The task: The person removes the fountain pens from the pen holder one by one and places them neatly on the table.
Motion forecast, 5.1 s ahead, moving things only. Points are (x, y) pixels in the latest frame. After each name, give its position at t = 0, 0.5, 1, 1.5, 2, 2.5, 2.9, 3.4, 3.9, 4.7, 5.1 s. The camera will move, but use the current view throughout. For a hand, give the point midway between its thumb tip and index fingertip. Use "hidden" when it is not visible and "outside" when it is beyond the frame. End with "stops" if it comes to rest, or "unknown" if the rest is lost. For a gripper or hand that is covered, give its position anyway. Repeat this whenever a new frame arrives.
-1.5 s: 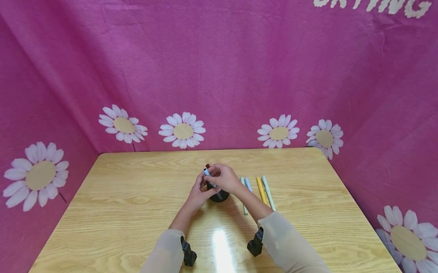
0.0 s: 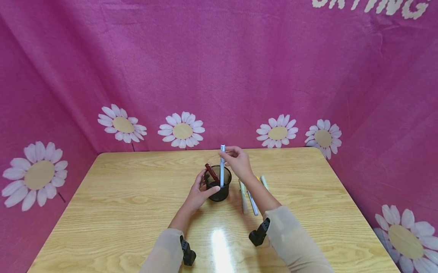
light blue fountain pen: (222, 166) (226, 161) (231, 160) (238, 162) (245, 164) (250, 167) (255, 169) (259, 171) (263, 173) (271, 178) (274, 181)
right hand: (223, 150) (228, 144) (233, 143) (240, 145) (246, 147) (251, 150) (254, 152) (259, 154) (263, 156) (269, 160) (272, 162)

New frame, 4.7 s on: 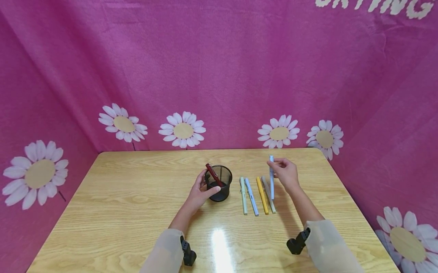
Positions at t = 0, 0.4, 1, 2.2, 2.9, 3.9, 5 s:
light blue fountain pen: (272, 178) (275, 181) (278, 187) (280, 192) (278, 194) stops
right hand: (270, 160) (273, 163) (276, 168) (277, 174) (274, 177) stops

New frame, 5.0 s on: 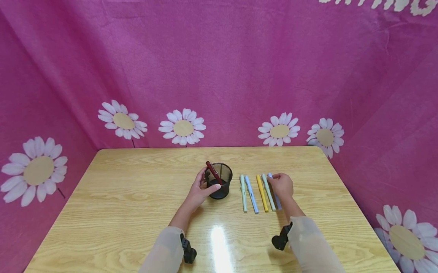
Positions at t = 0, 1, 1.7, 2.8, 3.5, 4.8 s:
right hand: (271, 176) (270, 169) (260, 162) (239, 159) (224, 162) (212, 163)

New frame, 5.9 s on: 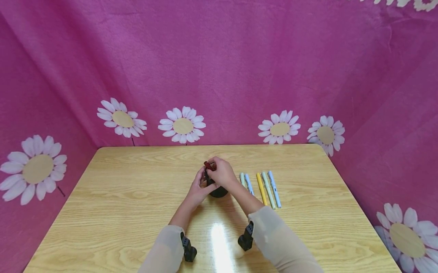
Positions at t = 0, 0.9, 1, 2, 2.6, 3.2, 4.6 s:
dark red fountain pen: (212, 172) (213, 171) (212, 171) (219, 166) (223, 161) (226, 158) (238, 156)
right hand: (211, 165) (211, 163) (211, 163) (219, 153) (225, 147) (229, 142) (240, 140)

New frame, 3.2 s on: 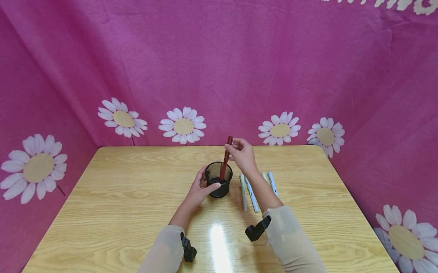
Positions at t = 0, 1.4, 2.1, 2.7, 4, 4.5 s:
dark red fountain pen: (226, 159) (238, 157) (250, 159) (261, 163) (281, 173) (283, 177)
right hand: (230, 142) (241, 140) (251, 143) (263, 147) (280, 157) (282, 160)

